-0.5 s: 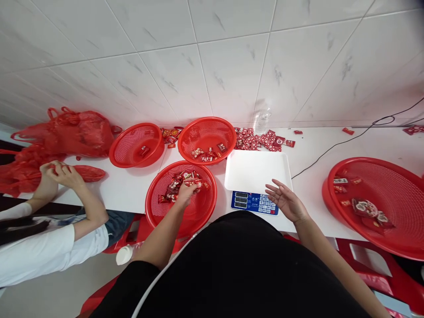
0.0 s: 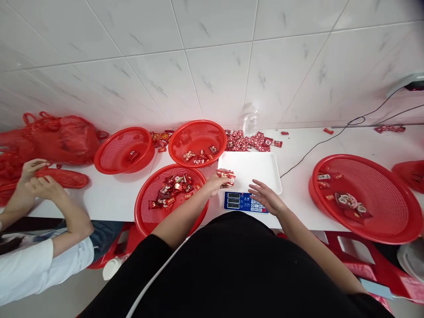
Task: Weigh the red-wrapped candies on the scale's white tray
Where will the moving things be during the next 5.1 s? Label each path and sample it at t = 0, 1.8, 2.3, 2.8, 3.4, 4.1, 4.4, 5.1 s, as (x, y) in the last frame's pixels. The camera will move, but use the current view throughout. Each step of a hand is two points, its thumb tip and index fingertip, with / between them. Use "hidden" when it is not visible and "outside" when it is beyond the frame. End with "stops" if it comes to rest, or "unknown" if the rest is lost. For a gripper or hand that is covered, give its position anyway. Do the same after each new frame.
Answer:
left hand: (233, 180)/(229, 173) (192, 195)/(189, 191) unknown

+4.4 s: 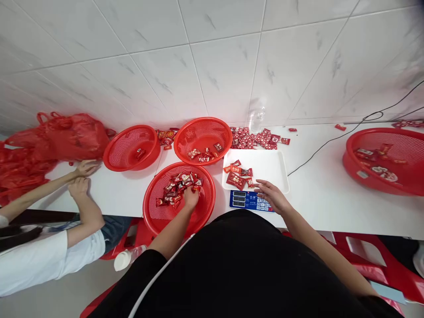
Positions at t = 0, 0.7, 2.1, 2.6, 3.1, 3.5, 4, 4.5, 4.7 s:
small bunch of red-and-white wrapped candies: hidden hidden hidden (205, 192) (202, 186) (206, 191) (203, 196) (229, 177) (239, 174)

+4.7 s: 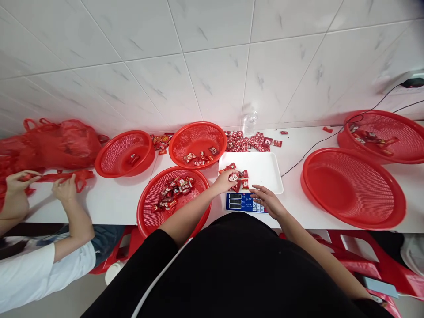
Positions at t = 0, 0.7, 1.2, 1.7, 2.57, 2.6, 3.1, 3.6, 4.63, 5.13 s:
left hand: (236, 183)/(239, 174) (223, 185)/(223, 179) (222, 183)/(222, 175) (220, 185)/(225, 178) (233, 186)/(236, 179) (232, 185)/(235, 179) (232, 193)/(233, 189) (193, 191)/(192, 186) (185, 186)/(175, 183) (197, 187)/(190, 181)
right hand: (255, 190)/(252, 186) (253, 190)/(250, 186) (253, 190)/(251, 186) (251, 189)/(249, 185) (251, 189)/(247, 182) (252, 190)/(248, 183) (240, 202)/(237, 198) (250, 202)/(248, 198) stops

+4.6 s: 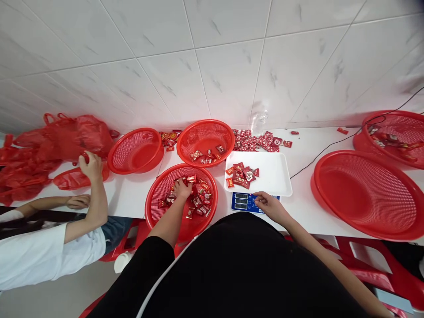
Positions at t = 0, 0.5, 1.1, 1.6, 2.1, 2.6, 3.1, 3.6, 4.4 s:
orange-red wrapped candy: hidden hidden hidden hidden hidden hidden hidden (197, 178) (251, 203)
left hand: (191, 183)/(181, 179) (203, 184)/(196, 178) (197, 183)/(197, 179) (190, 183)/(192, 182) unknown
right hand: (256, 202)/(253, 197) (255, 201)/(252, 196) (255, 202)/(253, 196) (255, 202)/(253, 197) (256, 203)/(253, 197) (255, 203)/(252, 197) (255, 202)/(252, 197) (255, 202)/(252, 197) (246, 203)/(249, 212)

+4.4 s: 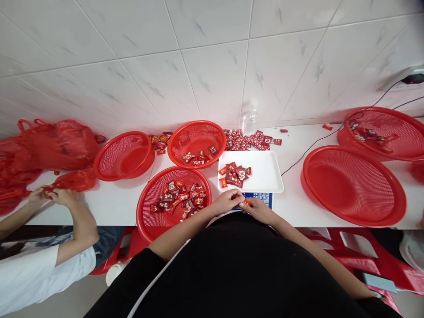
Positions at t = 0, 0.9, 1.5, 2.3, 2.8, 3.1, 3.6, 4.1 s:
orange-red wrapped candy: (244, 203) (245, 203) (246, 199) (247, 202) (248, 199) (251, 197) (247, 190) (228, 188)
left hand: (246, 198)/(241, 202) (248, 198)/(240, 205) (243, 196)/(239, 203) (237, 194)/(236, 197) (227, 186)/(226, 177) (226, 187)/(225, 178) (236, 188)/(236, 187) (225, 183)/(223, 186)
right hand: (240, 203)/(243, 212) (238, 204)/(241, 213) (241, 198)/(242, 208) (241, 201)/(247, 210) (245, 198)/(249, 207) (247, 196)/(247, 202) (243, 194)/(242, 190) (235, 184)/(238, 169)

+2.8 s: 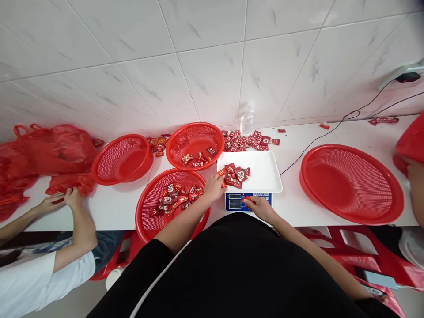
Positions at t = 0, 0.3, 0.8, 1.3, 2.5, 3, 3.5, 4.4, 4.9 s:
handful of red-wrapped candies: (235, 176) (235, 176) (235, 176) (234, 175) (244, 179) (306, 175) (311, 179) (325, 191) (325, 191)
few orange-red wrapped candies: (225, 170) (225, 170) (225, 170) (225, 170) (225, 170) (225, 170) (225, 170) (228, 176) (245, 175)
orange-red wrapped candy: (248, 201) (250, 198) (246, 191) (227, 190) (221, 189) (219, 188) (219, 189) (213, 198) (217, 198)
left hand: (226, 188)/(225, 178) (225, 189)/(224, 180) (235, 190)/(235, 188) (224, 185)/(222, 188) (218, 184)/(220, 184) (218, 183)/(220, 183) (220, 186)/(219, 185) (214, 190)/(214, 190) (219, 190)/(218, 190)
right hand: (244, 199)/(248, 208) (246, 197)/(246, 203) (243, 195)/(241, 192) (234, 185)/(237, 170) (251, 181)/(243, 177) (308, 180)/(310, 171) unknown

